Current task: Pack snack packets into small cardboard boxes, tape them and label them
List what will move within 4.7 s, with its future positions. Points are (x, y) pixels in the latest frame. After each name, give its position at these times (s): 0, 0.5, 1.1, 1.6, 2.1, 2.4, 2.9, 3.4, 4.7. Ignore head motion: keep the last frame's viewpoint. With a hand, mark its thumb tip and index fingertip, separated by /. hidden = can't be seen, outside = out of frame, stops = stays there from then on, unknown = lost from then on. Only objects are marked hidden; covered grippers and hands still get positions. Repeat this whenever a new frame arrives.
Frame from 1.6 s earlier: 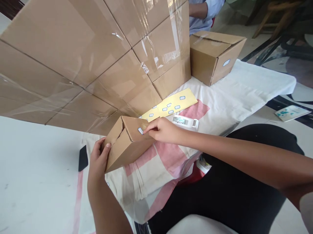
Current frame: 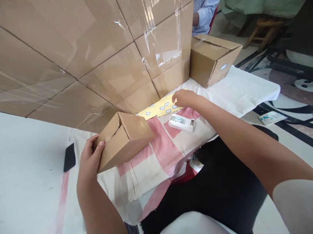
small taped cardboard box: (124, 140) (128, 139) (130, 138) stops
blue-edged white label: (168, 111) (168, 111) (165, 112) (156, 114) (155, 119) (154, 123) (153, 129) stops
left hand: (104, 141)/(101, 137) (115, 137)/(111, 132) (118, 136)/(113, 131) stops
right hand: (177, 104)/(174, 103) (169, 116)/(169, 112) (170, 112)/(169, 113) (158, 114)/(160, 115) (155, 127)/(156, 127) (156, 128)/(155, 129) (156, 131)/(156, 133) (159, 123)/(157, 126) (154, 130)/(161, 131)

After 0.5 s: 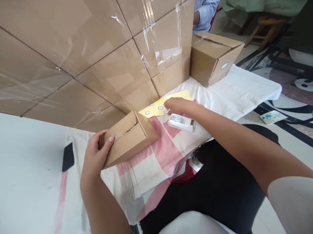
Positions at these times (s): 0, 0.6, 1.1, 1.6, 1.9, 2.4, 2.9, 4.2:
blue-edged white label: (166, 112) (165, 111) (155, 114) (154, 119) (154, 122) (152, 128) stops
right hand: (168, 116)/(168, 111) (170, 112)/(169, 113) (158, 113)/(160, 115) (154, 126)/(155, 127) (155, 128)/(154, 129) (155, 131)/(155, 133) (159, 123)/(156, 126) (154, 129)/(161, 131)

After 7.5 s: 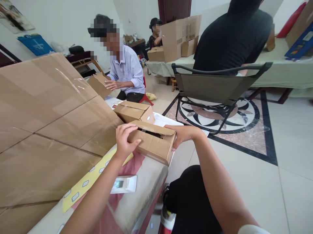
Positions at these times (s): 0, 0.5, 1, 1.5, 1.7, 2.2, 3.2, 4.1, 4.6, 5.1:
small taped cardboard box: (153, 141) (152, 143) (150, 144) (145, 145) (145, 145) (161, 146) (159, 131) (156, 128) stops
left hand: (139, 136)/(136, 128) (140, 141)/(136, 134) (133, 138)/(136, 142) (134, 141)/(128, 146) (133, 140)/(123, 134) (149, 144)/(138, 135) (149, 122)/(153, 122) (147, 116)/(149, 117) (148, 114)/(149, 116) (149, 117)/(150, 118)
right hand: (174, 150)/(163, 135) (172, 153)/(161, 136) (170, 156)/(160, 138) (166, 156)/(158, 139) (165, 156)/(156, 139) (182, 156)/(169, 140) (174, 139)/(169, 126) (169, 137)/(166, 123) (167, 138)/(166, 111) (168, 138)/(165, 111)

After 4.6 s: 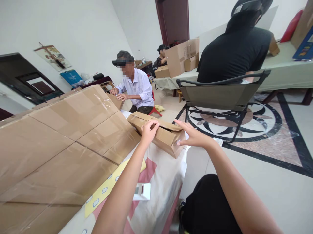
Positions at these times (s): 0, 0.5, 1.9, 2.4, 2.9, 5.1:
small taped cardboard box: (167, 136) (167, 136) (162, 136) (149, 131) (152, 130) (152, 130)
left hand: (158, 124)/(159, 125) (160, 126)/(160, 127) (120, 144)/(120, 142) unknown
right hand: (177, 144)/(174, 120) (178, 144)/(173, 120) (174, 142)/(168, 129) (161, 136)/(159, 122) (129, 155)/(132, 155) outside

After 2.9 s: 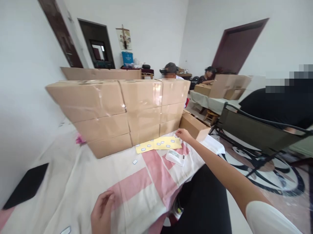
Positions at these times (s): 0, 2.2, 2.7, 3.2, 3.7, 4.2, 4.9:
small cardboard box with tabbed flaps: hidden (96, 175) (140, 163) (139, 184) (132, 179) (137, 173) (148, 167)
pink and white soft packet: (80, 139) hidden (57, 205) (118, 176) (126, 180) (128, 176) (131, 169)
right hand: (175, 135)/(177, 136) (119, 167)/(115, 172) (158, 160)/(155, 164) (157, 168)/(150, 176) (156, 168)/(147, 175) (156, 166)/(150, 173) (159, 157)/(158, 160)

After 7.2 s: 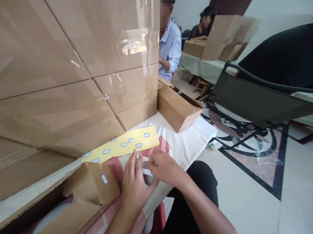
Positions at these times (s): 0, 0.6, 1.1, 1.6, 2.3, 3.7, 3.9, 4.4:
right hand: (149, 162)/(155, 168) (147, 161)/(153, 170) (148, 161)/(155, 166) (150, 162)/(152, 166) (153, 166)/(157, 172) (156, 167)/(166, 169) (156, 168)/(163, 172) (155, 167)/(160, 174)

